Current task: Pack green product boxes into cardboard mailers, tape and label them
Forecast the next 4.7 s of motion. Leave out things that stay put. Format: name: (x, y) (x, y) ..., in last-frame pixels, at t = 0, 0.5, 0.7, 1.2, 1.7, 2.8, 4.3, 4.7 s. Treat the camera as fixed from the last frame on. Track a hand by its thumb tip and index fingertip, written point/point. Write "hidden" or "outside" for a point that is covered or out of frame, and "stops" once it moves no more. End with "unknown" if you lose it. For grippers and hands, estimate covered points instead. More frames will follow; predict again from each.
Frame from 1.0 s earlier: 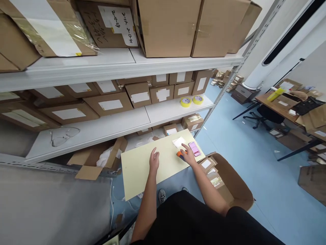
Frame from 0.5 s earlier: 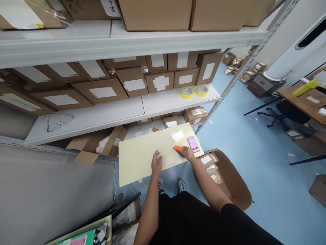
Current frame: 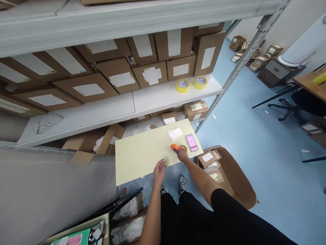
orange and blue tape dispenser: (177, 149) (171, 142) (163, 138) (139, 145) (146, 140) (167, 100) (168, 97) (168, 97)
left hand: (164, 162)/(163, 159) (157, 153)/(156, 149) (145, 145)/(145, 140) (126, 138)/(130, 139) (132, 131)/(135, 131) (149, 113)/(136, 100) outside outside
right hand: (178, 154)/(178, 150) (171, 147)/(172, 141) (162, 145)/(163, 138) (141, 151)/(144, 142) (146, 145)/(150, 139) (170, 105)/(170, 98) outside/(40, 241) outside

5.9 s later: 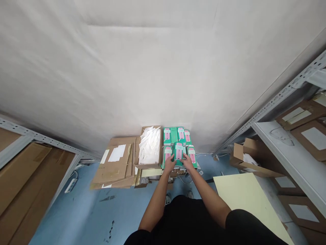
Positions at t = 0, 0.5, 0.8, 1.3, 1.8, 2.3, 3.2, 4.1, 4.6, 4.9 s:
green product box: (179, 153) (182, 155) (194, 161) (239, 191) (281, 231) (280, 220) (270, 218) (267, 215) (267, 217) (267, 219)
left hand: (177, 161)/(176, 154) (180, 162)/(180, 153) (189, 168)/(190, 159) (233, 195)/(232, 185) (278, 226)/(272, 215) (278, 223)/(277, 206) (276, 225)/(277, 219) (273, 215)/(275, 215) (260, 218)/(273, 215) (258, 219)/(269, 215)
right hand: (179, 159)/(180, 152) (184, 162)/(187, 152) (194, 170)/(199, 161) (243, 204)/(244, 195) (297, 244)/(287, 235) (286, 226)/(288, 226) (262, 220)/(274, 220) (265, 217)/(273, 223) (274, 228)/(276, 231) (277, 230)/(279, 229)

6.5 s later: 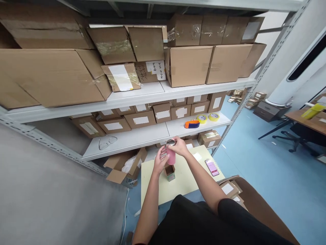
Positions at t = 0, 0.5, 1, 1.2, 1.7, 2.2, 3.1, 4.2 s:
pink tumbler: (171, 152) (171, 148) (175, 147) (176, 146) (175, 145) (174, 148) (172, 150) (169, 162)
left hand: (169, 155)/(165, 147) (168, 145)/(166, 140) (175, 141)/(165, 132) (175, 140)/(163, 131) (175, 139)/(159, 130) (176, 144)/(169, 134) (172, 144)/(159, 135) (170, 163)/(168, 155)
right hand: (168, 146)/(171, 142) (175, 157)/(171, 142) (178, 156)/(178, 137) (177, 157)/(177, 138) (175, 155)/(179, 136) (176, 156)/(176, 138) (171, 160)/(177, 141) (176, 169)/(177, 171)

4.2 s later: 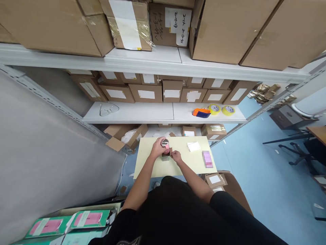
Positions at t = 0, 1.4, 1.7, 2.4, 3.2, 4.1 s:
right hand: (171, 152)/(172, 155) (169, 154)/(171, 156) (169, 153)/(172, 155) (170, 154)/(170, 153) (168, 158)/(167, 154) (165, 153)/(165, 152)

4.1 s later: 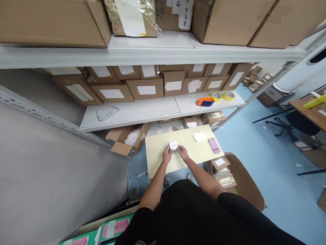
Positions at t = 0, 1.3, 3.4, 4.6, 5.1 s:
orange and blue tape dispenser: (205, 102) (205, 102) (203, 151) (207, 152) (207, 152)
green product box: (174, 148) (158, 143) stops
left hand: (173, 149)/(169, 143) (187, 126)/(184, 119) (177, 153)/(174, 149) outside unknown
right hand: (176, 147)/(176, 146) (203, 126)/(202, 121) (206, 151)/(205, 148) outside/(148, 238) outside

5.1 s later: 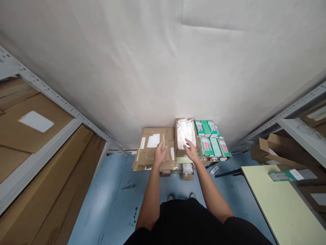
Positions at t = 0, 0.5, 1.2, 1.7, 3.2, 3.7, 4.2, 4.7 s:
flattened cardboard mailer with white labels: (152, 147) (152, 147) (149, 150) (151, 146) (262, 191) (306, 205) (319, 210) (298, 196)
left hand: (166, 146)/(165, 140) (151, 144)/(149, 140) (139, 150)/(139, 148) (142, 145)/(144, 140) (235, 175)/(240, 159) (279, 179)/(288, 175) (295, 185)/(301, 180) (295, 190)/(298, 184)
right hand: (185, 145)/(185, 139) (162, 142)/(161, 137) (157, 155)/(156, 148) (158, 151)/(162, 144) (282, 234)/(293, 221) outside outside (303, 222)/(307, 221)

